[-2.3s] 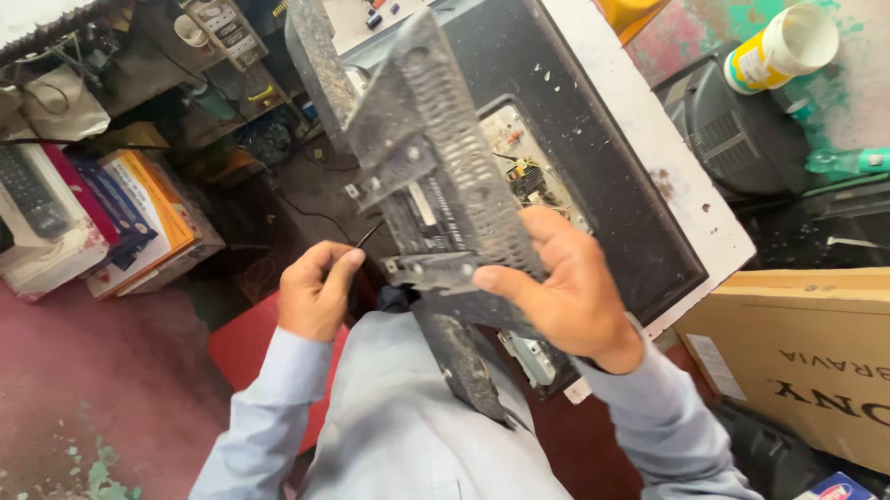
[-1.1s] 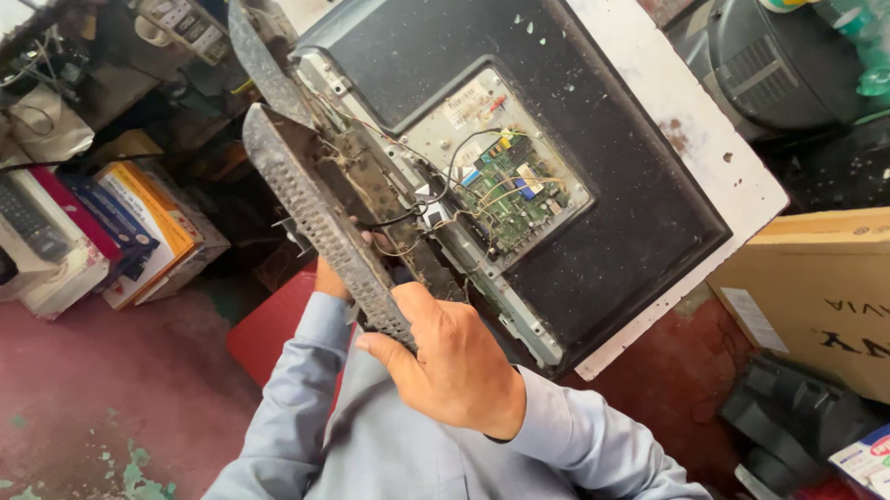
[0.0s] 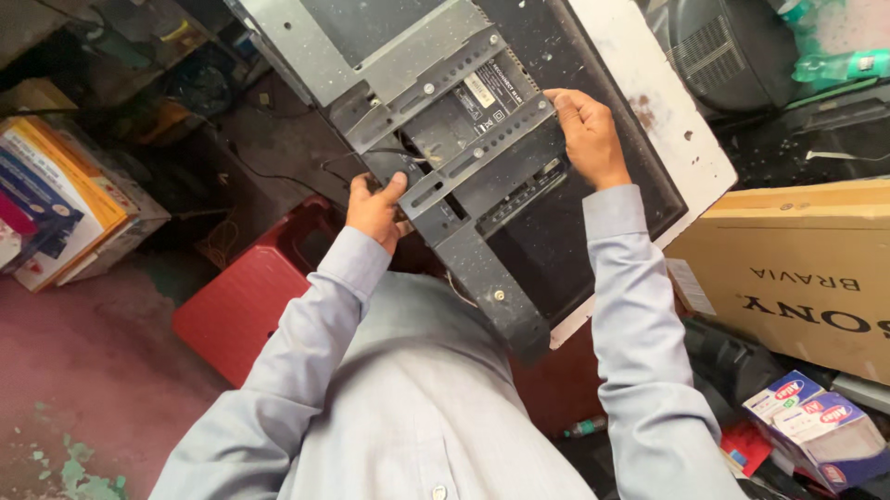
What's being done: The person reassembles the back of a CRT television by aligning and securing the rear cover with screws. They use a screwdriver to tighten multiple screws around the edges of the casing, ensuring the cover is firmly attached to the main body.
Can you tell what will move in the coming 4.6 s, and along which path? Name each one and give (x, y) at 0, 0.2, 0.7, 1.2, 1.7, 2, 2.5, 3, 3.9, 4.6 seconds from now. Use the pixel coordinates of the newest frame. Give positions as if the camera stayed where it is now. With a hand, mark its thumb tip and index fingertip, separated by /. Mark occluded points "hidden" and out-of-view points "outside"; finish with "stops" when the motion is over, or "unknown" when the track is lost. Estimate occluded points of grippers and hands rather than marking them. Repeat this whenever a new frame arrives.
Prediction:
dark grey TV rear cover with metal brackets: (442, 128) (444, 127) (449, 122) (452, 106) (351, 153) (305, 162) (309, 166) (330, 176) (314, 167) (410, 128)
thin beige speaker wire: hidden hidden hidden hidden hidden (501, 282) (495, 256) (505, 228) (489, 252) hidden
left hand: (401, 174)/(381, 168) (407, 173)/(385, 167) (404, 173)/(391, 165) (396, 174)/(394, 162) (369, 167)/(409, 147) (374, 183)/(406, 146) (374, 168)/(411, 142) (382, 167)/(405, 123) (373, 169)/(398, 126) (384, 175)/(382, 167)
right hand: (558, 98)/(543, 99) (557, 99)/(543, 99) (576, 160)/(580, 147) (492, 315)/(512, 274) (479, 335)/(507, 287) (531, 257)/(534, 250) (499, 213)/(499, 221) (502, 177)/(509, 177) (516, 222)/(519, 222) (499, 328)/(528, 281)

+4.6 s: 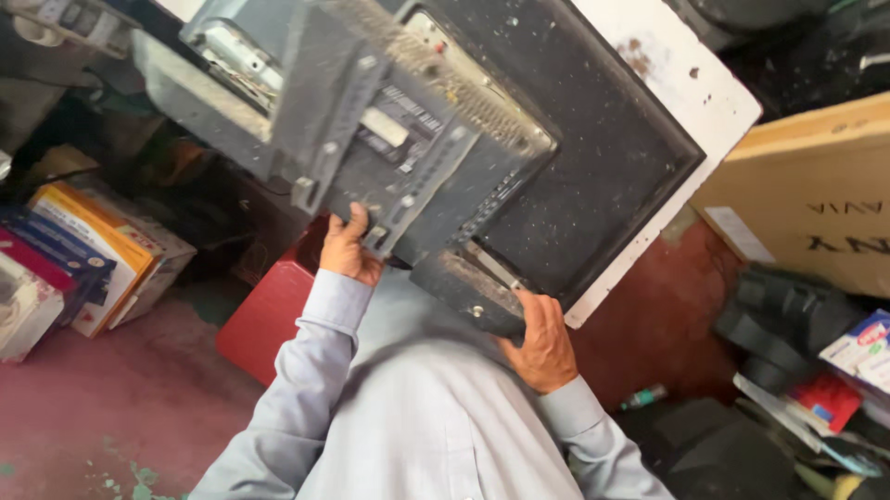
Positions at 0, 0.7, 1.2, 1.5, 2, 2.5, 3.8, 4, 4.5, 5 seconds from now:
dark grey TV rear cover with metal brackets: (373, 156) (420, 157) (428, 161) (406, 173) (346, 257) (340, 268) (352, 270) (354, 269) (398, 249) (413, 192)
black power cord: (357, 175) (357, 175) (357, 175) (357, 175) (357, 175) (357, 175) (340, 145) (351, 157) (372, 157) hidden
thin twisted red and beige wire: (345, 115) (345, 115) (345, 115) (345, 115) (345, 115) (345, 115) (287, 66) stops
left hand: (359, 205)/(357, 196) (392, 211)/(373, 194) (391, 218)/(374, 203) (381, 210)/(375, 191) (363, 239)/(377, 231) (373, 230)/(380, 232) (380, 237)/(397, 219) (381, 239)/(398, 222) (377, 228)/(386, 217) (389, 224)/(383, 212)
right hand: (498, 340)/(518, 289) (491, 331)/(520, 284) (473, 299)/(496, 262) (473, 292)/(491, 252) (471, 315)/(479, 275) (460, 214)/(459, 194) (376, 141)/(368, 132) (380, 131)/(373, 118) (399, 135)/(393, 121) (460, 131)/(458, 125)

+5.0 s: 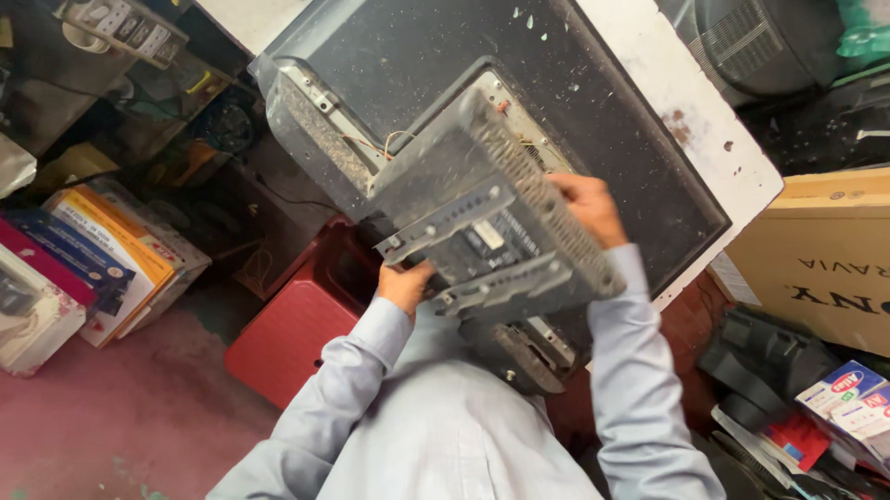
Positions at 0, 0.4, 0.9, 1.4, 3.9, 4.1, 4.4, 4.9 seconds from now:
dark grey TV rear cover with metal brackets: (466, 239) (484, 211) (480, 217) (521, 197) (548, 197) (526, 225) (499, 218) (491, 225)
left hand: (433, 263)/(426, 249) (452, 240)/(411, 228) (425, 262)/(413, 271) (505, 164)/(459, 140) (405, 112)/(350, 132) (378, 130)/(321, 135) (340, 137)/(267, 126) (362, 122)/(266, 141)
right hand: (530, 196)/(526, 186) (621, 242)/(607, 203) (579, 213)/(606, 198) (619, 180)/(631, 176) unknown

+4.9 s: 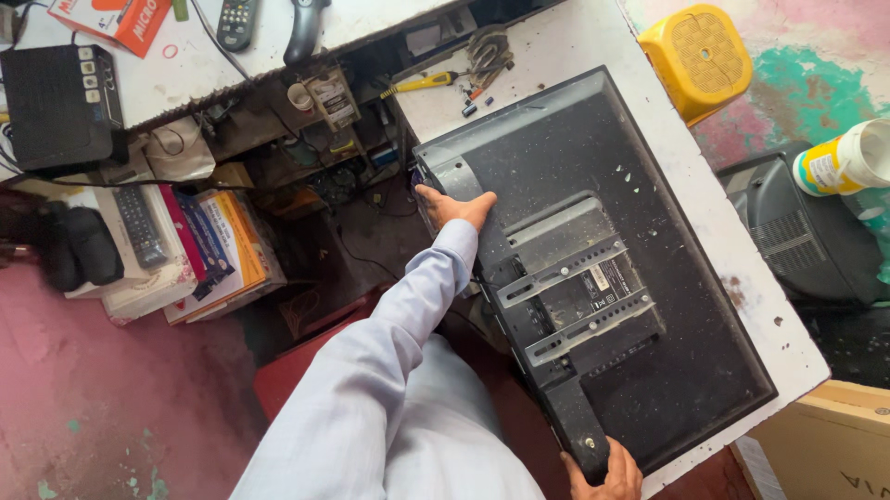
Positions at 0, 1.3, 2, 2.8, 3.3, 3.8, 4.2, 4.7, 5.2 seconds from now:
dark grey TV rear cover with metal brackets: (563, 299) (569, 306) (542, 290) (538, 281) (537, 283) (532, 278) (533, 276) (532, 274) (537, 279)
left hand: (491, 195)/(413, 187) (444, 212)/(435, 199) (459, 221)/(454, 211) (457, 223)/(437, 198) (454, 222)/(435, 197) (457, 229)/(442, 204) stops
right hand: (565, 457)/(601, 438) (544, 372)/(571, 351) (456, 234)/(478, 200) (461, 227)/(480, 192) (456, 223)/(478, 189) (453, 221)/(473, 184) stops

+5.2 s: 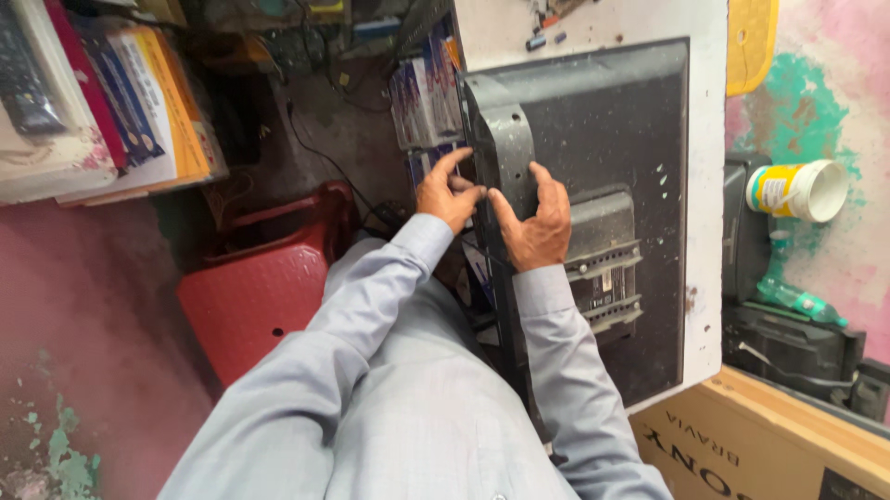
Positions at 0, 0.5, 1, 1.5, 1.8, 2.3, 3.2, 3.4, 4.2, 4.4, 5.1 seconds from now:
left hand: (482, 191)/(471, 151) (483, 199)/(474, 159) (482, 194)/(468, 161) (482, 192)/(472, 181) (478, 196)/(472, 186) (484, 182)/(467, 173) (471, 184)/(455, 173) (475, 184)/(466, 169) (479, 183)/(464, 173) (480, 185)/(468, 176) (484, 188)/(474, 182)
right hand: (494, 193)/(534, 163) (494, 205)/(534, 171) (491, 212)/(529, 168) (491, 215)/(528, 161) (495, 207)/(530, 162) (500, 201)/(537, 168) (503, 202)/(540, 169) (502, 204)/(540, 171) stops

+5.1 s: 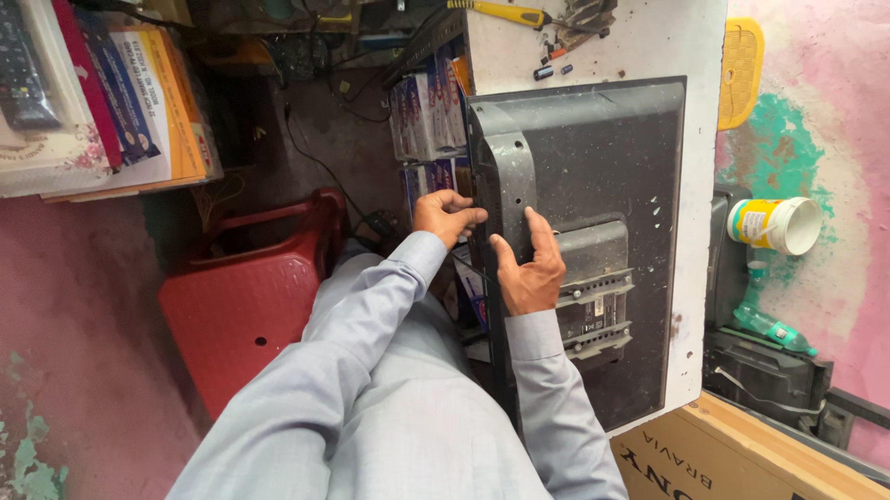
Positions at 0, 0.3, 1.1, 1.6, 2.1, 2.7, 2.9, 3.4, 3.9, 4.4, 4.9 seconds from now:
dark grey TV rear cover with metal brackets: (567, 312) (570, 315) (556, 296) (565, 304) (566, 296) (573, 295) (572, 292) (572, 295) stops
thin twisted red and beige wire: hidden hidden (547, 225) (547, 225) (534, 232) (526, 234) (525, 233) (527, 237) (530, 241) hidden hidden
left hand: (484, 213)/(474, 206) (485, 214)/(475, 205) (521, 197)/(480, 155) (543, 214)/(474, 173) (541, 220)/(493, 169) (544, 219)/(502, 168) (544, 218)/(500, 167) (544, 221)/(500, 170) (546, 222)/(502, 170) (543, 222)/(500, 171) (543, 221)/(490, 171)
right hand: (497, 239)/(529, 209) (493, 240)/(526, 209) (624, 387)/(635, 383) (608, 344)/(615, 334) (558, 236)/(544, 230) (548, 244)/(541, 236) (542, 238)/(536, 228) (542, 242)/(542, 234) (542, 242)/(537, 237) (538, 243)/(535, 244) (552, 245)/(568, 235)

